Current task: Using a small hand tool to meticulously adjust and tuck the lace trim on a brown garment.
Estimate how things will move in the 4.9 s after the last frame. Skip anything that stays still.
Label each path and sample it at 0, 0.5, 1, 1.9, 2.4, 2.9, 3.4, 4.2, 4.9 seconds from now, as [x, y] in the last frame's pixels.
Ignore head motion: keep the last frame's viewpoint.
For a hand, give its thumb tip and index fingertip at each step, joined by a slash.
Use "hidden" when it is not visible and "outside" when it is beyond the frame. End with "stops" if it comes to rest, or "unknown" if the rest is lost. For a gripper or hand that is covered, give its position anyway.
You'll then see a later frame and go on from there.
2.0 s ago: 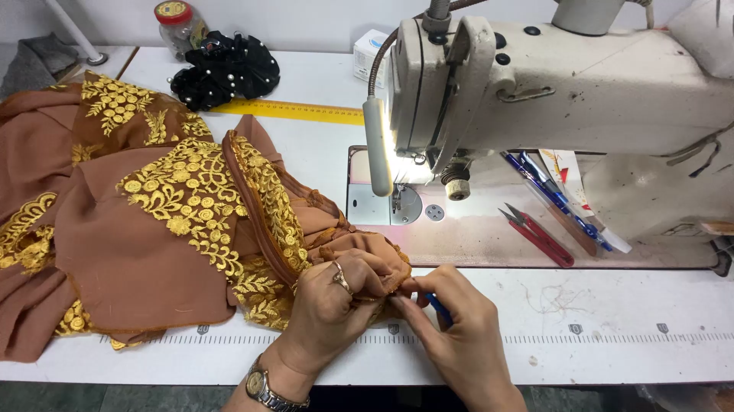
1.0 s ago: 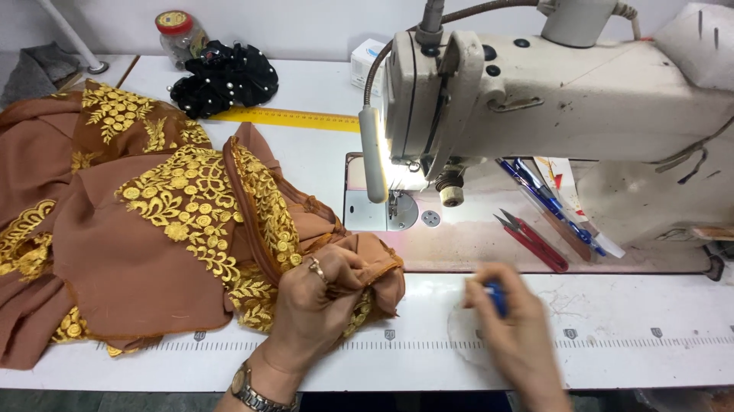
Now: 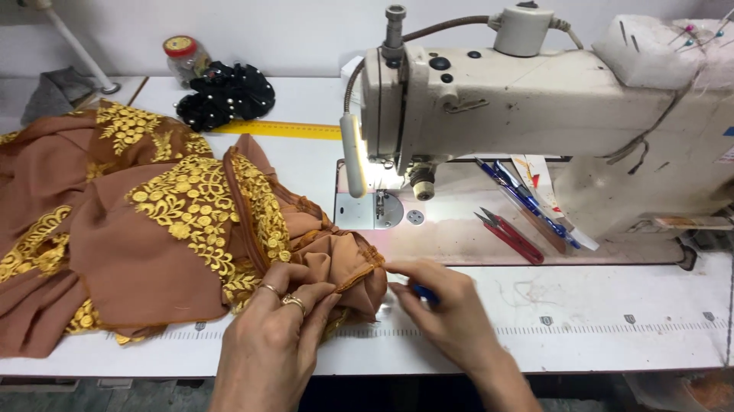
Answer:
brown garment with gold lace: [193, 229] [185, 243] [208, 235] stops
blue seam ripper: [422, 293] [428, 267] [437, 279] [426, 295] [405, 285] [467, 278] [445, 279] [422, 293] [422, 307]
left hand: [333, 298]/[331, 287] [352, 291]/[359, 298] [376, 277]/[371, 277] [382, 290]/[366, 281] [381, 295]/[374, 281] [370, 276]/[370, 278] [369, 276]/[373, 274] [373, 281]/[369, 278] [367, 275]/[374, 274]
right hand: [399, 292]/[385, 268] [415, 278]/[409, 286] [427, 277]/[406, 254] [395, 278]/[380, 267] [375, 277]/[377, 276] [443, 263]/[442, 266] [427, 268]/[416, 258] [417, 277]/[395, 265] [393, 291]/[382, 272]

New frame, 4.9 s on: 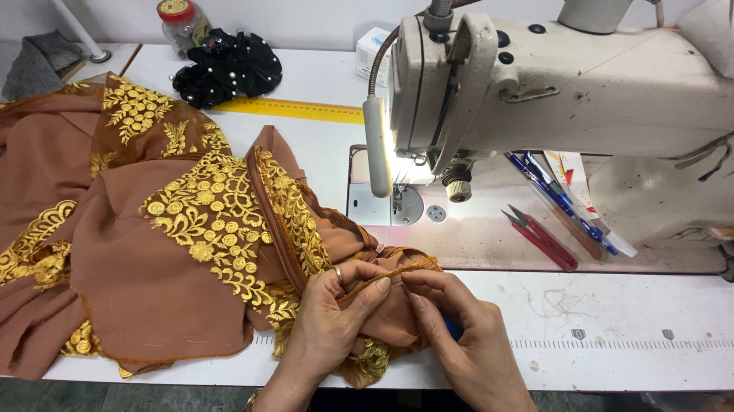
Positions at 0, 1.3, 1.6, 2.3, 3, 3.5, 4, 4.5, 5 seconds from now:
blue seam ripper: [450, 324] [446, 323] [446, 323] [430, 324] [427, 322] [434, 315] [449, 325] [445, 330] [443, 330]
right hand: [417, 304]/[403, 281] [414, 301]/[398, 280] [413, 302]/[398, 280] [401, 300]/[392, 276] [399, 303]/[392, 283] [410, 279]/[400, 291] [415, 295]/[401, 276] [412, 304]/[400, 280] [412, 305]/[399, 281]

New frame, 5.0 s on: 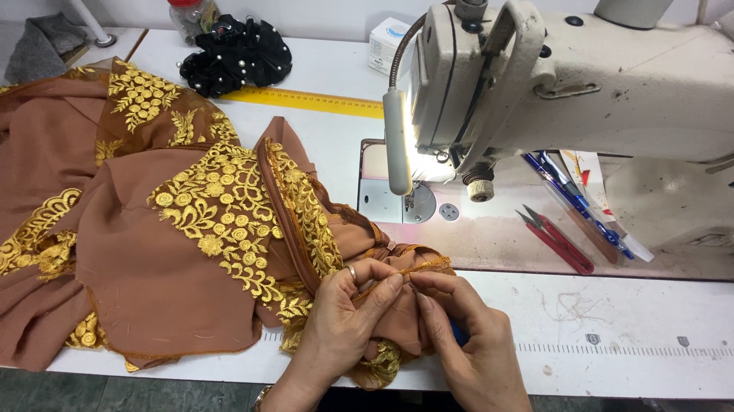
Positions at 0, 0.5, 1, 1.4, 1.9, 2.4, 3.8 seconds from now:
right hand: [426, 305]/[412, 280] [416, 307]/[408, 284] [435, 292]/[422, 272] [425, 310]/[411, 286] [423, 312]/[410, 288] [422, 312]/[411, 289] [414, 303]/[405, 278]

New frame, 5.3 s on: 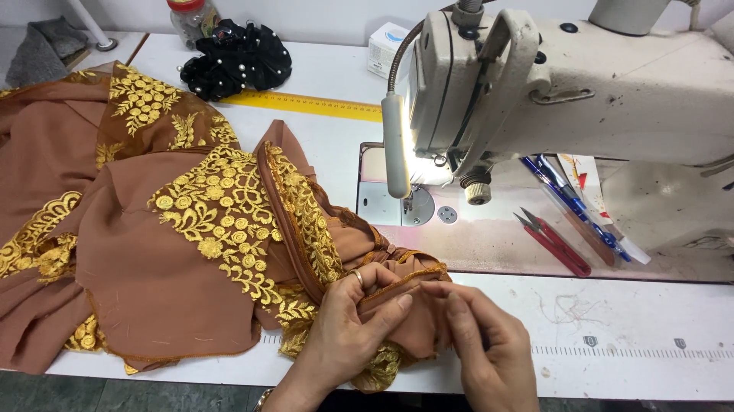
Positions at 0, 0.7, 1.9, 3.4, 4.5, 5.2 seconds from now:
blue seam ripper: [482, 336] [456, 341] [448, 337] [457, 324] hidden [471, 330]
left hand: [410, 298]/[406, 299] [399, 290]/[400, 302] [395, 286]/[400, 301] [420, 310]/[412, 299] [404, 303]/[396, 303] [374, 279]/[396, 297]
right hand: [453, 300]/[424, 290] [422, 318]/[413, 292] [414, 313]/[410, 291] [426, 295]/[409, 276] [485, 300]/[451, 289] [436, 311]/[434, 320]

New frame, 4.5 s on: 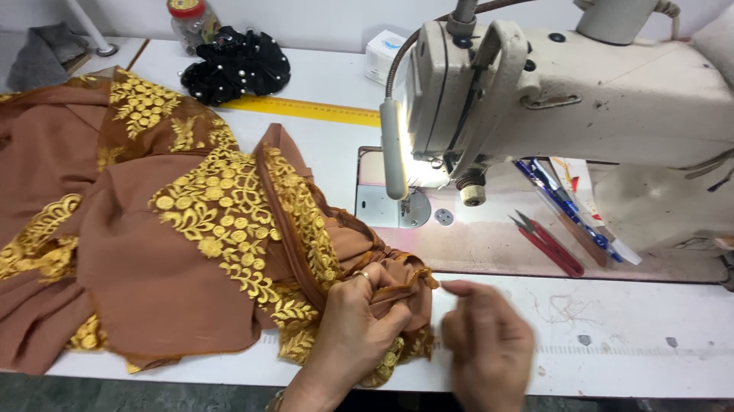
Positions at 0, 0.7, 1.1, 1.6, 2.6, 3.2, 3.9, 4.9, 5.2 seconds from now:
blue seam ripper: hidden [467, 327] [452, 330] [472, 316] [617, 319] [644, 334] [489, 305] [468, 338] [466, 338]
left hand: [401, 302]/[393, 303] [372, 278]/[393, 296] [366, 283]/[395, 293] [391, 281]/[386, 309] [396, 282]/[389, 307] [400, 286]/[395, 309] [409, 295]/[405, 313] [401, 303]/[387, 318] [401, 302]/[386, 318]
right hand: [480, 298]/[447, 288] [433, 309]/[431, 318] [387, 327]/[417, 314] [426, 303]/[428, 304] [571, 308]/[572, 308] [593, 327]/[613, 345] [453, 299]/[436, 267] [433, 322]/[418, 288] [430, 323]/[416, 288]

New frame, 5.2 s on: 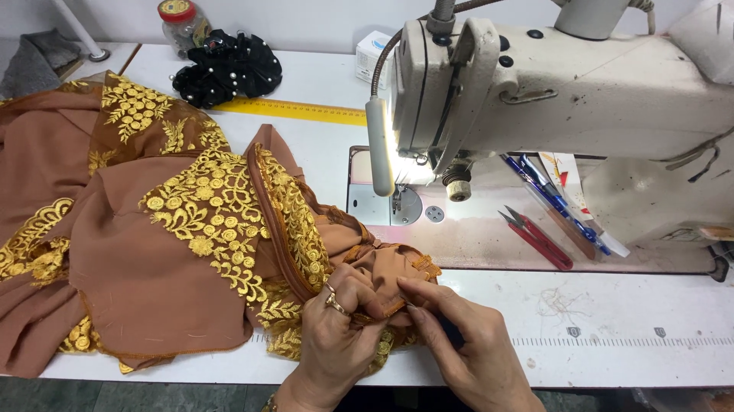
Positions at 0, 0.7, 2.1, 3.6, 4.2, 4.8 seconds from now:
blue seam ripper: [451, 331] [480, 324] hidden hidden [463, 310] [594, 329]
red thread snips: [539, 239] [539, 239] [505, 241] [515, 224] [517, 230] [517, 230]
left hand: [386, 297]/[371, 313] [424, 310]/[386, 310] [390, 291]/[389, 285] [396, 291]/[394, 287] [394, 293]/[397, 285] [392, 294]/[400, 285]
right hand: [416, 316]/[402, 283] [445, 297]/[423, 285] [493, 248]/[496, 236] [491, 226]/[515, 223] [406, 303]/[398, 283] [536, 310]/[526, 311]

